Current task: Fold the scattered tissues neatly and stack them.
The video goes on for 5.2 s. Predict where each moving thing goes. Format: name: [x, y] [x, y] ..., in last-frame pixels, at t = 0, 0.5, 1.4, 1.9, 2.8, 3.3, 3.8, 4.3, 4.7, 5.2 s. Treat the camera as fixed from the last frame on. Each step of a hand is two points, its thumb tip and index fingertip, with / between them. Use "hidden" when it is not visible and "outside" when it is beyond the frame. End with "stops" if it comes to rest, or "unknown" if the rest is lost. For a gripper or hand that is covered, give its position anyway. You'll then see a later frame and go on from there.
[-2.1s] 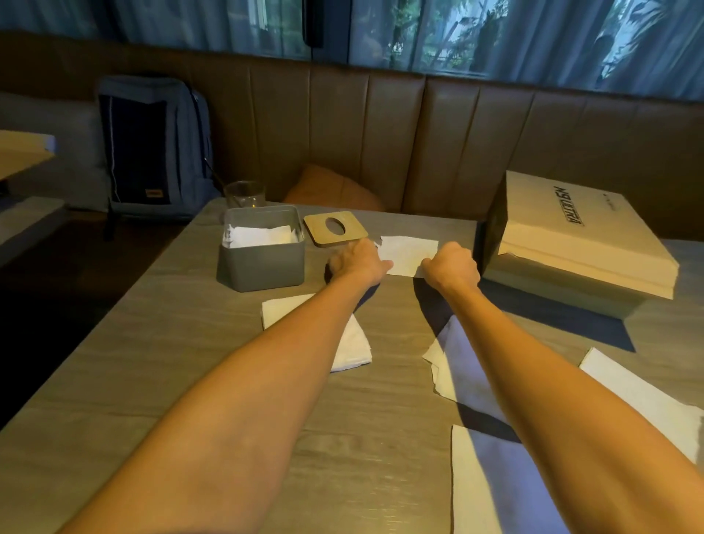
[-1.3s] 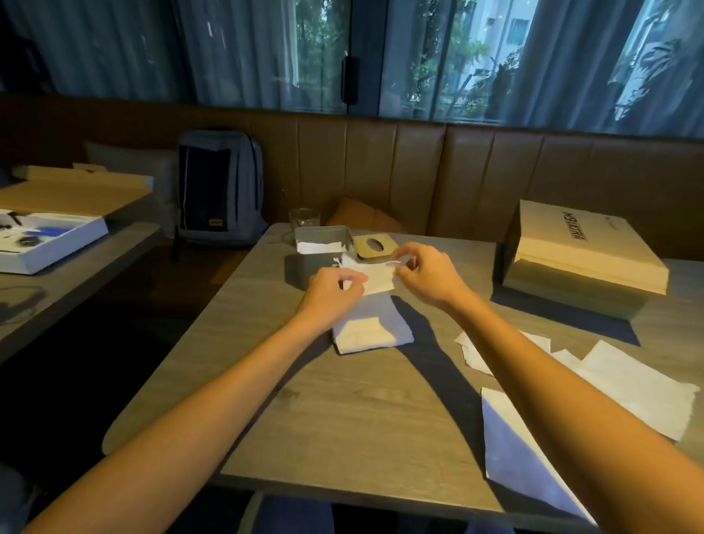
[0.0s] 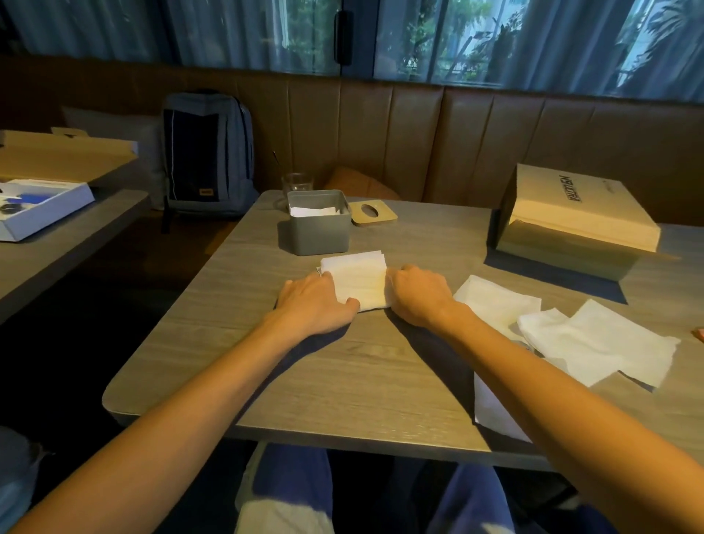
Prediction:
white tissue: [496, 306] [496, 306] [480, 264] [416, 256] [361, 277] [359, 279] [357, 284] [363, 281] stops
white tissue: [568, 345] [568, 345] [568, 345] [568, 345] [568, 345] [568, 345] [568, 345] [568, 345] [587, 351] [557, 318]
left hand: [356, 294]/[333, 282] [463, 284]/[454, 286] [462, 237]/[460, 247] [404, 228]/[393, 213] [330, 272]/[338, 245] [336, 259]/[339, 248] [342, 273]/[331, 268] [412, 266]/[410, 244] [536, 307]/[512, 318] [517, 285]/[516, 288]
right hand: [383, 294]/[390, 283] [510, 291]/[517, 293] [505, 218]/[499, 208] [431, 228]/[431, 231] [377, 253]/[383, 245] [379, 259]/[385, 246] [375, 263]/[381, 269] [426, 253]/[427, 246] [547, 309]/[548, 301] [544, 297]/[548, 290]

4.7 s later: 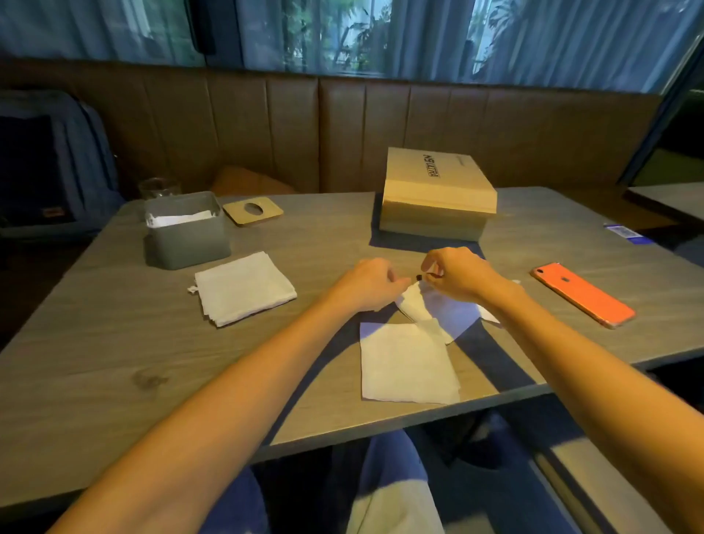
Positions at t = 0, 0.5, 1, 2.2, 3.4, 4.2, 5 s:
white tissue: [438, 309] [416, 285] [312, 252] [237, 284] [240, 283] [240, 283] hidden
white tissue: [406, 362] [406, 362] [406, 362] [406, 362] [406, 362] [384, 328] [246, 280]
left hand: [409, 278]/[395, 291] [393, 260]/[393, 263] [285, 225]/[290, 220] [220, 258]/[216, 258] [332, 289]/[325, 297] [365, 302]/[362, 301] [214, 256]/[217, 255]
right hand: [422, 277]/[423, 270] [419, 267]/[422, 260] [332, 229]/[331, 230] [257, 259]/[265, 259] [333, 267]/[336, 269] [395, 290]/[397, 292] [256, 249]/[258, 239]

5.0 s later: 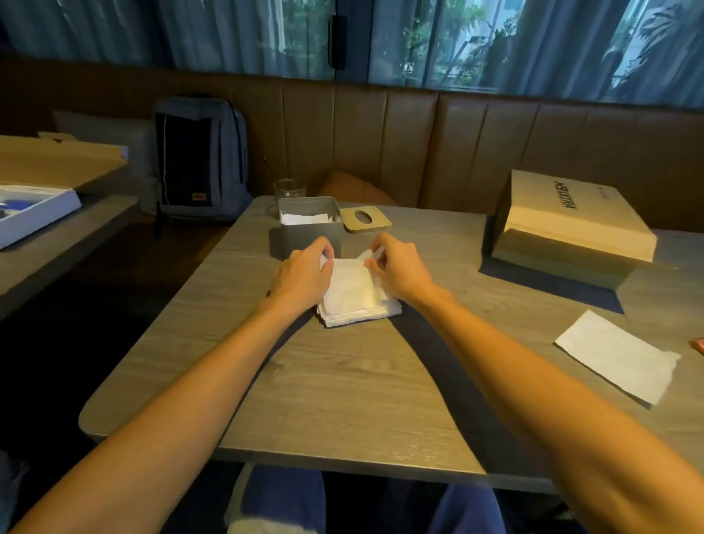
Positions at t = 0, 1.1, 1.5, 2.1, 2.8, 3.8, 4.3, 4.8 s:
white tissue: [618, 356] [618, 356] [618, 356] [618, 356] [626, 358] [363, 276] [354, 285] [347, 287]
left hand: [331, 258]/[334, 258] [348, 290]/[340, 259] [355, 301]/[329, 269] [548, 301]/[534, 298] [590, 333]/[578, 339] [342, 268]/[338, 265] [329, 285]/[334, 277] [333, 290]/[316, 272]
right hand: [368, 258]/[370, 248] [365, 263]/[365, 256] [368, 276]/[366, 267] [546, 301]/[543, 297] [651, 349]/[656, 351] [383, 263]/[390, 258] [373, 272]/[370, 269] [369, 274]/[379, 273]

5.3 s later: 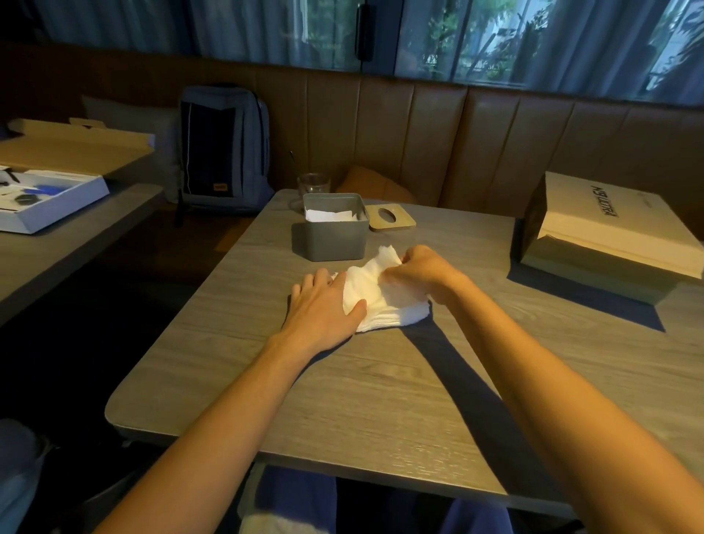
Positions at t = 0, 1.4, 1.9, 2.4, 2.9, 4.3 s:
stack of white tissues: [380, 293] [429, 259] [437, 236] [419, 235] [426, 258] [422, 265]
left hand: [364, 298]/[349, 265] [424, 251]/[409, 234] [421, 248]/[408, 237] [397, 229]/[396, 221] [423, 247]/[409, 225] [426, 244]/[410, 230]
right hand: [380, 275]/[392, 272] [437, 252]/[438, 236] [451, 244]/[463, 225] [441, 249]/[443, 242] [434, 257]/[436, 237] [426, 259]/[427, 240]

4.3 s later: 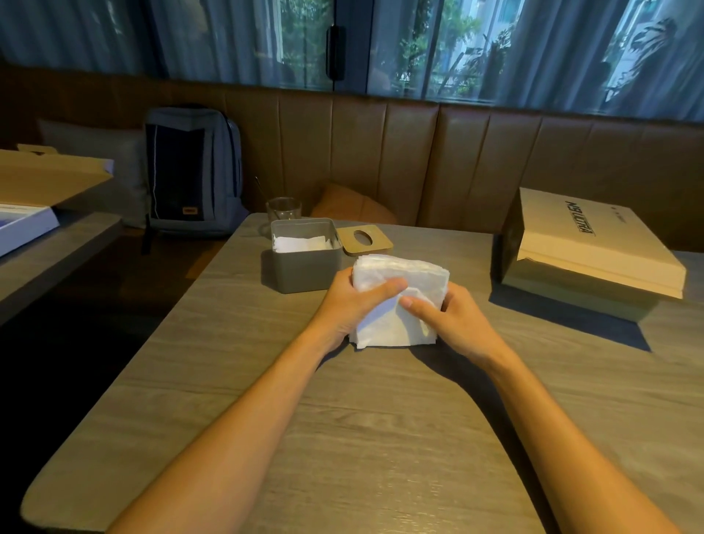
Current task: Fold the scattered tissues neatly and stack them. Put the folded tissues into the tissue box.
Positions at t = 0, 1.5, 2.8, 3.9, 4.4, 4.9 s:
stack of white tissues: [397, 301] [403, 298] [308, 224] [306, 239] [312, 244] [313, 246]
left hand: [401, 274]/[384, 258] [409, 275]/[387, 263] [295, 215]/[291, 202] [287, 247]/[297, 235] [291, 252]/[295, 243] [288, 252]/[294, 242]
right hand: [402, 292]/[403, 270] [405, 290]/[401, 283] [333, 210]/[330, 206] [314, 242]/[323, 234] [327, 249]/[334, 244] [334, 253]/[340, 250]

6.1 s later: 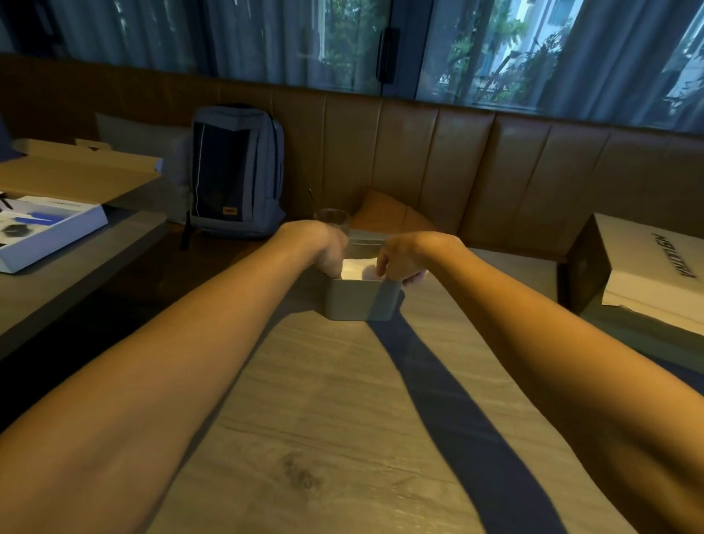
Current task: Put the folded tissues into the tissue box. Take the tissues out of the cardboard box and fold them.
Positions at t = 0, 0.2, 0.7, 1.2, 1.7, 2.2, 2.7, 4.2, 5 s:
brown cardboard box: [644, 288] [644, 288] [644, 288] [652, 285] [655, 293] [643, 302] [658, 303] [690, 315] outside
left hand: [332, 278]/[336, 264] [372, 261]/[371, 244] [552, 322]/[545, 313] [646, 317]/[647, 290] [665, 236]/[654, 223] [667, 260]/[657, 246] [681, 260]/[651, 210] [659, 336]/[655, 325] [666, 338]/[640, 321]
right hand: [391, 279]/[387, 272] [389, 262]/[388, 249] [568, 325]/[563, 313] outside outside outside outside outside outside

